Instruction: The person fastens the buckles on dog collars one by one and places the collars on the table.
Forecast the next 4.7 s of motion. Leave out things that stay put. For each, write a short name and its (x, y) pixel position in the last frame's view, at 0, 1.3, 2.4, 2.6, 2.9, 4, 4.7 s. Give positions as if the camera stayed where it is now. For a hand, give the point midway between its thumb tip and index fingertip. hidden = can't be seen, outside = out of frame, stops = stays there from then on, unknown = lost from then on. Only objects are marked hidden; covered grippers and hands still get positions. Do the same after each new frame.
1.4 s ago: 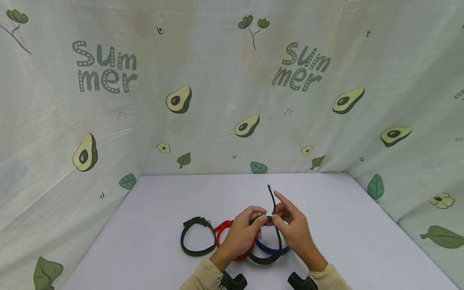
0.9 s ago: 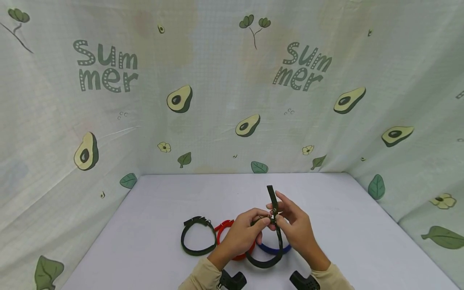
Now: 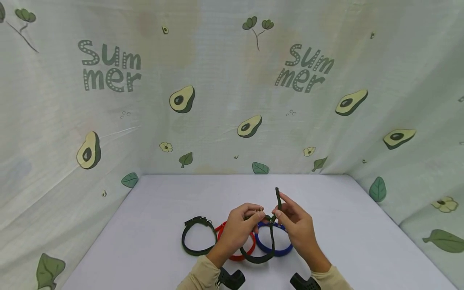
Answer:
right hand: (280, 205) (271, 216) (267, 218) (267, 218) (268, 220) stops

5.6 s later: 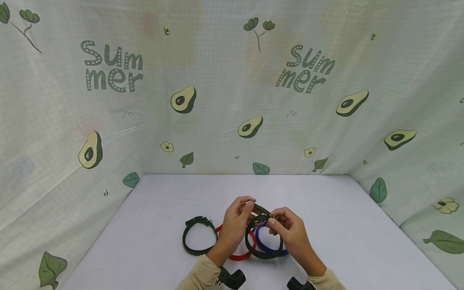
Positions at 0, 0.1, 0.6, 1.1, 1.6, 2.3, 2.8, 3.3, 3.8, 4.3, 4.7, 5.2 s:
left hand: (256, 204) (255, 203) (254, 202) (254, 202) (256, 204) (261, 205) (273, 221) stops

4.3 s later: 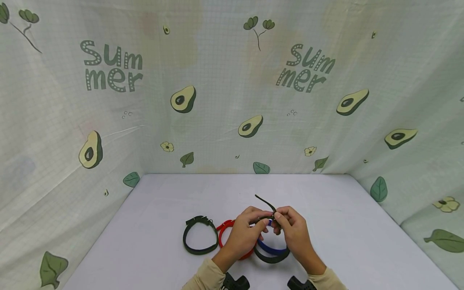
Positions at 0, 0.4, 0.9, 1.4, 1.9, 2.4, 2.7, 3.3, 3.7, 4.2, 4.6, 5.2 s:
dark green dog collar: (271, 238) (271, 239) (269, 239) (268, 239) (266, 239) (265, 239) (266, 239) (269, 237) (263, 236) stops

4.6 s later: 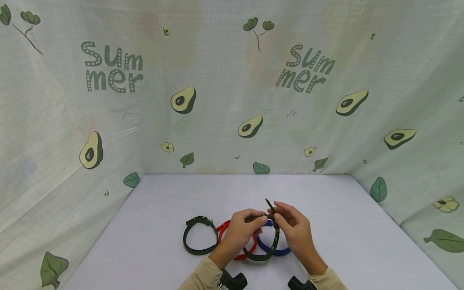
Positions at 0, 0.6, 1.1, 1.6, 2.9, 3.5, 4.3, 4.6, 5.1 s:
dark green dog collar: (261, 237) (261, 237) (261, 237) (261, 237) (259, 237) (258, 237) (256, 233) (259, 231) (283, 229)
left hand: (268, 219) (270, 219) (270, 219) (270, 219) (269, 217) (265, 214) (260, 211) (259, 208) (273, 214)
right hand: (277, 212) (279, 211) (278, 215) (279, 216) (275, 216) (274, 217) (267, 219) (272, 227) (292, 219)

